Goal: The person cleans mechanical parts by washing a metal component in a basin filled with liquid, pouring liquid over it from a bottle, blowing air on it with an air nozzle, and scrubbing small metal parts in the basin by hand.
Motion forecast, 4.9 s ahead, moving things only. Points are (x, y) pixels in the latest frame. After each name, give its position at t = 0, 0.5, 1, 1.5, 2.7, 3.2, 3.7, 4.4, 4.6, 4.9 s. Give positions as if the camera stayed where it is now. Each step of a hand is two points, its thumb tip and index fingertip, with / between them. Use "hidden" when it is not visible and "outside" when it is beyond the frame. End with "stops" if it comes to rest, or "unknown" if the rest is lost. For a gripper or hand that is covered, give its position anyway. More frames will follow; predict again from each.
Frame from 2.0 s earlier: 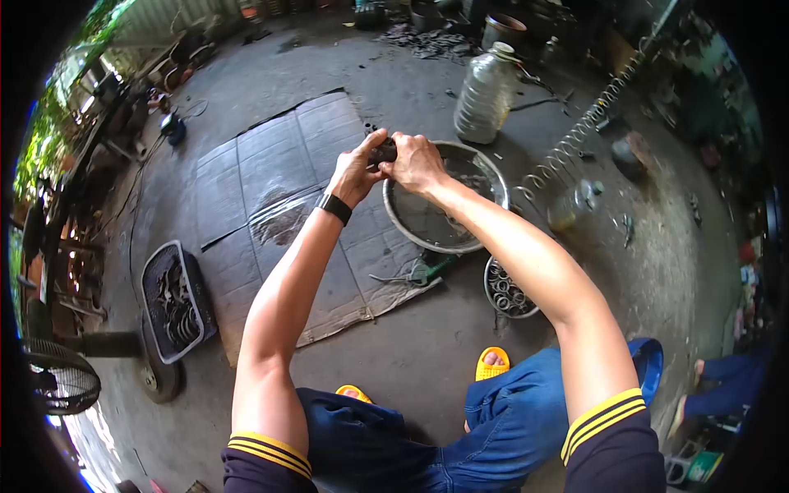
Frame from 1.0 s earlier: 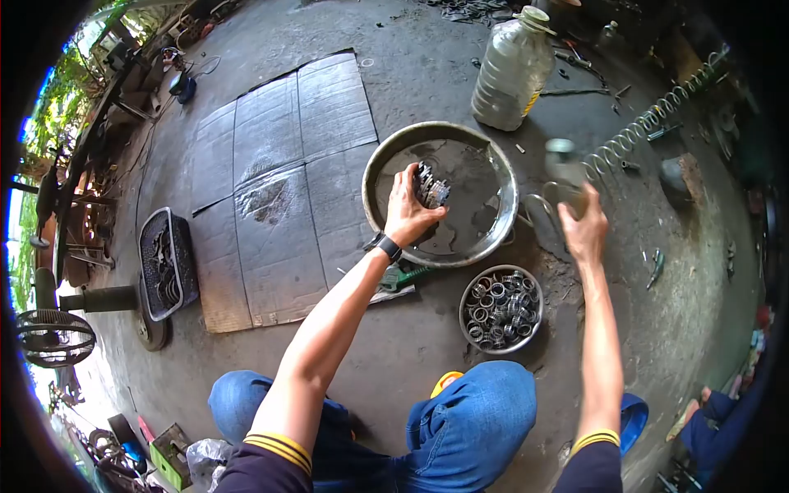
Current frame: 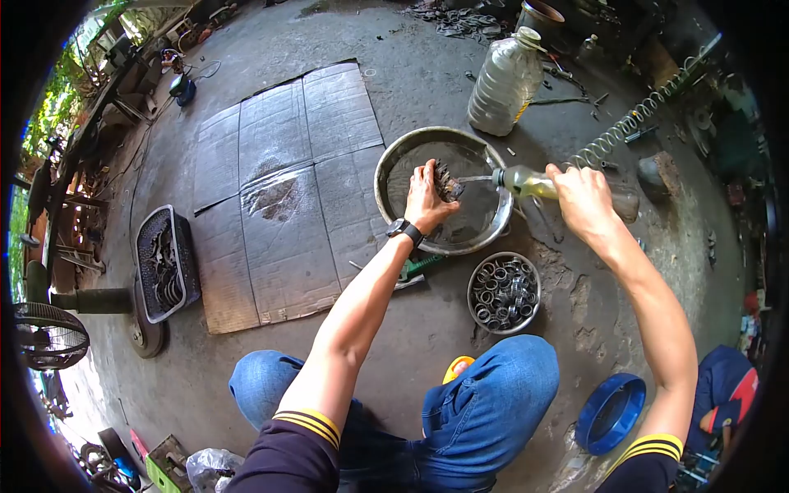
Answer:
bunch of dark metal fork-shaped parts: (445, 184) (439, 183) (442, 185) (449, 187) (445, 192) (439, 186) (469, 150) (453, 156) (440, 163) (429, 155)
small plastic squirt bottle with yellowish liquid: (565, 191) (569, 199) (568, 201) (564, 185) (567, 215) (575, 219) (584, 219) stops
left hand: (455, 203)/(434, 161) (451, 203)/(428, 162) (451, 203)/(428, 162) (460, 208)/(440, 164) (448, 180)/(440, 176) (435, 179)/(441, 179) (484, 167)/(461, 133) (456, 180)/(447, 127) (445, 187)/(435, 133) (434, 181)/(418, 128)
right hand: (570, 186)/(555, 168) (571, 193)/(562, 181) (569, 202)/(559, 190) (554, 179)/(551, 170) (568, 211)/(561, 198) (573, 216)/(564, 201) (576, 224)/(585, 212) (570, 247)/(578, 249) (488, 270)/(487, 266) (427, 285)/(423, 270)

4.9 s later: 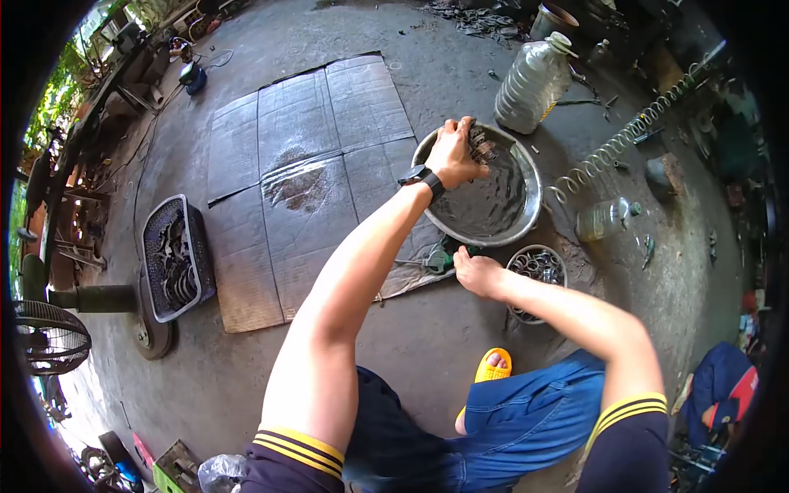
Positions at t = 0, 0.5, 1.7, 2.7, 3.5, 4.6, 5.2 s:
bunch of dark metal fork-shaped parts: (481, 147) (485, 143) (306, 170) (310, 171) (325, 175) (303, 177) (311, 180)
green air blow gun with metal nozzle: (444, 258) (439, 257) (357, 210) (359, 197) (357, 190) (366, 223) (351, 222)
left hand: (486, 172)/(470, 120) (488, 167)/(469, 115) (315, 182)/(286, 156) (325, 186)/(299, 154) (338, 193)/(311, 154) (312, 173)/(297, 180) (317, 169)/(311, 179)
right hand: (468, 276)/(464, 261) (452, 261)/(451, 256) (354, 221)/(364, 220) (351, 212)/(365, 217) (348, 202)/(363, 217) (360, 236)/(374, 232) (350, 233)/(365, 230)

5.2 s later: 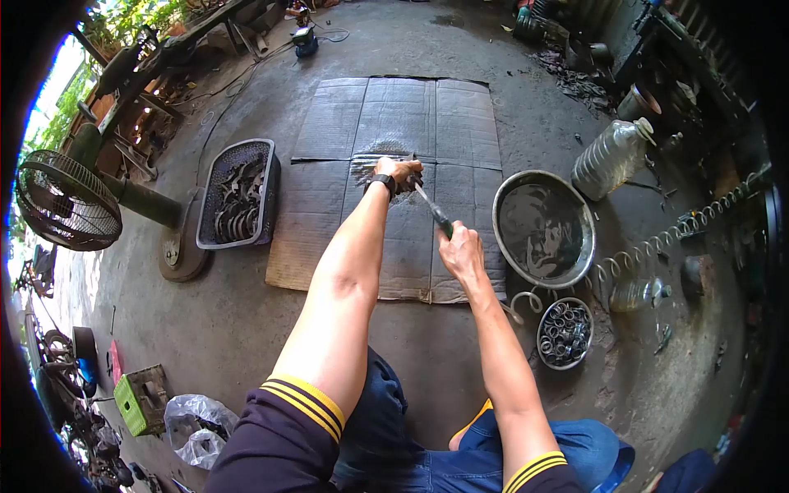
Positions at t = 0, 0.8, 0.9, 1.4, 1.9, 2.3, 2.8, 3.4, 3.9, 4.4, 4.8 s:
bunch of dark metal fork-shaped parts: (411, 174) (404, 179) (403, 179) (403, 177) (403, 186) (403, 185) (406, 178) (407, 177) (425, 178) (377, 161) hidden
green air blow gun with metal nozzle: (443, 222) (462, 221) (455, 226) (451, 232) (461, 215) (460, 216) (461, 221) (457, 228) (460, 209) (465, 217) (435, 265)
left hand: (421, 167)/(409, 173) (414, 157)/(410, 168) (413, 157)/(410, 168) (412, 154)/(407, 174) (415, 179)/(412, 183) (414, 173)/(413, 178) (412, 161)/(413, 171) (413, 159)/(413, 165) (429, 197)/(422, 155) (381, 179)/(375, 142) (237, 162)/(208, 145)
right hand: (441, 230)/(452, 233) (454, 230)/(464, 231) (456, 228)/(465, 230) (452, 237)/(459, 239) (455, 226)/(465, 228) (452, 227)/(459, 230) (453, 228)/(462, 231) (453, 232)/(461, 239) (456, 215)/(462, 227) (445, 226)/(459, 224) (429, 275)/(433, 251)

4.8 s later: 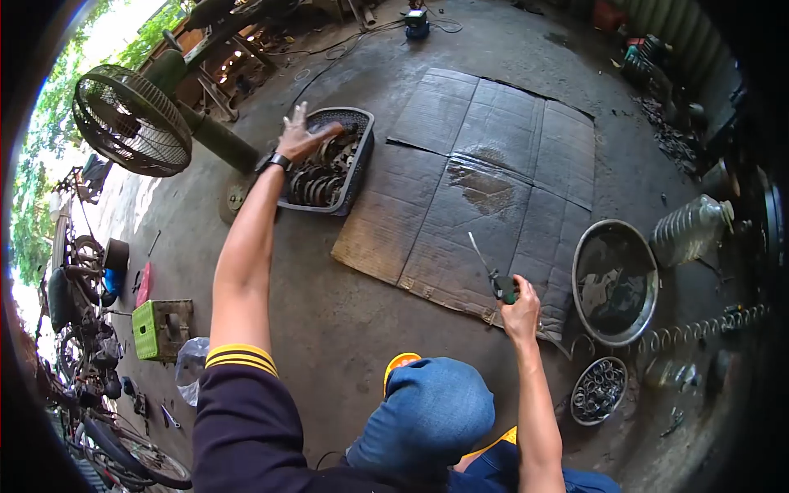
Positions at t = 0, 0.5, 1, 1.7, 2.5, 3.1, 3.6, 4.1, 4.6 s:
green air blow gun with metal nozzle: (504, 287) (491, 299) (557, 325) stops
small steel bowl: (599, 391) (599, 391) (599, 391) (599, 391) (607, 393) (613, 394) (642, 331) (650, 312) (646, 310)
pile of small metal rings: (599, 391) (599, 391) (599, 391) (599, 391) (599, 391) (608, 393) (634, 327) (643, 310) (636, 306)
left hand: (338, 128)/(307, 102) (458, 170)/(453, 152) (543, 228)/(545, 206) (602, 274)/(609, 255) (588, 376)/(578, 373) (590, 382)/(586, 383) (618, 330)/(614, 337) (616, 299)/(613, 306) (566, 189)/(563, 183)
right hand: (504, 300)/(516, 277) (503, 316)/(518, 289) (582, 270)/(585, 268) (597, 293)/(601, 293) (633, 305)/(637, 292) (648, 357)/(650, 352) (664, 338)/(660, 345) (677, 319)/(675, 324) (675, 310)/(671, 318)

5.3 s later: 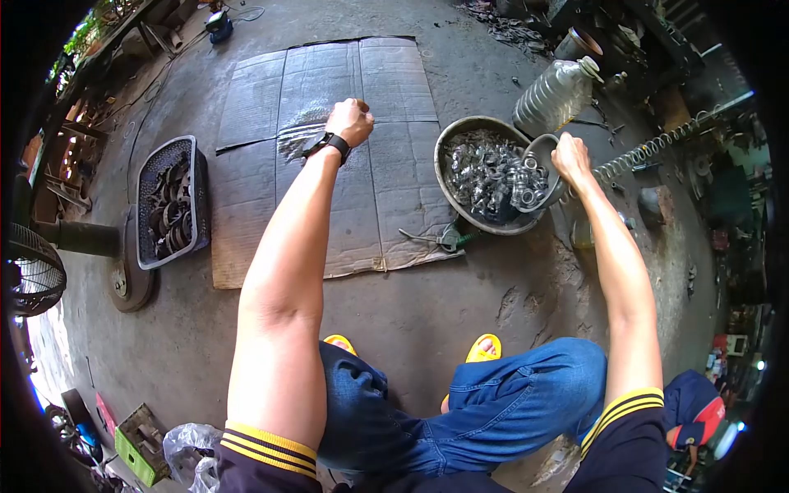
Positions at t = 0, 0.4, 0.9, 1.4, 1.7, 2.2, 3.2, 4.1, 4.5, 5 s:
small steel bowl: (539, 174) (529, 158) (526, 149) (604, 209) (620, 283) (596, 298) (504, 281) stops
left hand: (368, 115)/(367, 110) (380, 121)/(378, 116) (382, 125)/(380, 124) (391, 137)/(389, 139) (387, 141)/(384, 142) (391, 138)/(386, 139) (491, 197)/(493, 158) (486, 196)/(484, 168) (490, 170)/(484, 156) (497, 168)/(481, 151)
right hand: (560, 148)/(563, 149) (536, 123)/(540, 124) (558, 133)/(565, 132) (625, 215)/(627, 222) (633, 290)/(636, 296) (617, 307)/(621, 307) (501, 193)/(512, 162) (507, 199)/(504, 176) (516, 174)/(515, 161) (502, 184)/(505, 158)

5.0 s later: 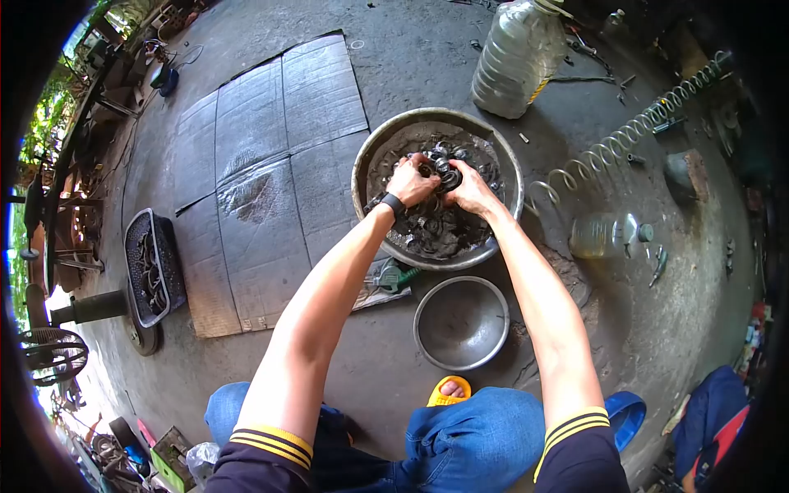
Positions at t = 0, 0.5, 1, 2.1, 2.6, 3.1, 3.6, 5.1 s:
left hand: (438, 180)/(420, 157) (422, 191)/(394, 182) (427, 177)/(430, 172) (432, 176)/(428, 159) (418, 184)/(425, 166) (427, 166)/(412, 177) (417, 170)/(413, 166) (438, 159)/(405, 156)
right hand: (449, 199)/(454, 159) (441, 205)/(464, 184) (442, 191)/(441, 170) (444, 177)/(445, 164) (461, 193)/(451, 165) (436, 184)/(456, 173) (449, 187)/(445, 161) (442, 168)/(466, 161)

